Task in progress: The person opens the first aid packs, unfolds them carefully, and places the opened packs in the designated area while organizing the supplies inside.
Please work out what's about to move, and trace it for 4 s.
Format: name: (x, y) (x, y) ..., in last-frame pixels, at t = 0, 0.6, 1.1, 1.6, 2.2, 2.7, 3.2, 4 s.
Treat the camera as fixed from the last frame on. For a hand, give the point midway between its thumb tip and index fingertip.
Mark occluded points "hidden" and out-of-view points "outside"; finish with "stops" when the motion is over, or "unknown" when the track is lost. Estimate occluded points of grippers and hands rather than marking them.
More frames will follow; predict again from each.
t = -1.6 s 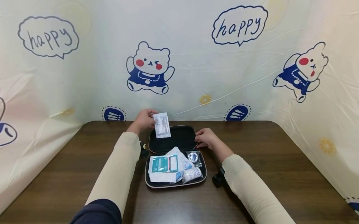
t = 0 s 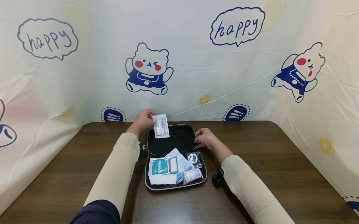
small white sachet: (161, 126) (159, 126) (160, 127) (160, 128) (160, 127) (161, 133) (161, 136) (163, 138)
left hand: (151, 120) (149, 119) (149, 120) (150, 121) (150, 121) (152, 126) stops

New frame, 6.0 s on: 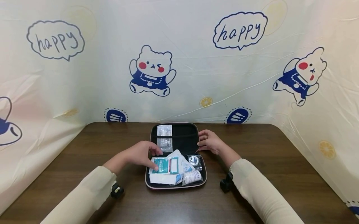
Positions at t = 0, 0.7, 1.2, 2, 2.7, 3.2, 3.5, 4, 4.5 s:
teal and white packet: (165, 166) (164, 163) (164, 159) (167, 147) (164, 135) (166, 125) stops
left hand: (155, 162) (154, 161) (152, 154) (155, 143) (151, 130) (154, 120) (155, 117) (157, 116) (158, 119)

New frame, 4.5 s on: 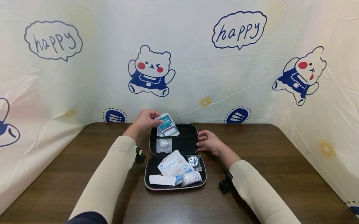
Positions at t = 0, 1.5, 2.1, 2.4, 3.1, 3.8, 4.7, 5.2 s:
teal and white packet: (167, 125) (171, 131) (172, 135) (169, 135) (167, 138) stops
left hand: (157, 120) (159, 123) (160, 126) (158, 125) (158, 129) (155, 127) (153, 137) (160, 149)

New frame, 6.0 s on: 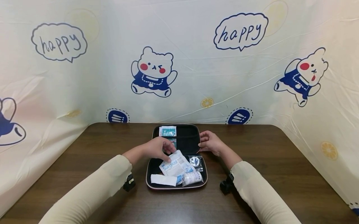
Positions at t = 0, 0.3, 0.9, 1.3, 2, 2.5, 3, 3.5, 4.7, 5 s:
white and blue Surgical packet: (177, 166) (177, 165) (177, 164) (176, 161) (176, 156) (176, 149) (177, 145) (179, 145) (181, 130) (179, 122)
left hand: (168, 157) (168, 157) (168, 153) (168, 150) (168, 147) (169, 139) (168, 134) (171, 133) (170, 121) (168, 114)

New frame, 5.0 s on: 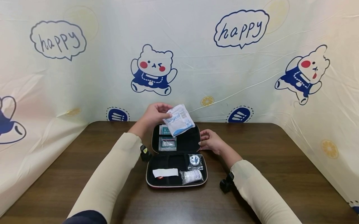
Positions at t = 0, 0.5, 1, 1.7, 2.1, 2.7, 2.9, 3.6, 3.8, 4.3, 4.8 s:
white and blue Surgical packet: (179, 120) (181, 119) (181, 120) (180, 121) (182, 124) (183, 127) (183, 127) (184, 127) (185, 129) (185, 131) (184, 132)
left hand: (167, 112) (170, 111) (171, 112) (171, 115) (173, 118) (176, 121) (175, 122) (175, 121) (177, 123) (177, 126) (175, 126)

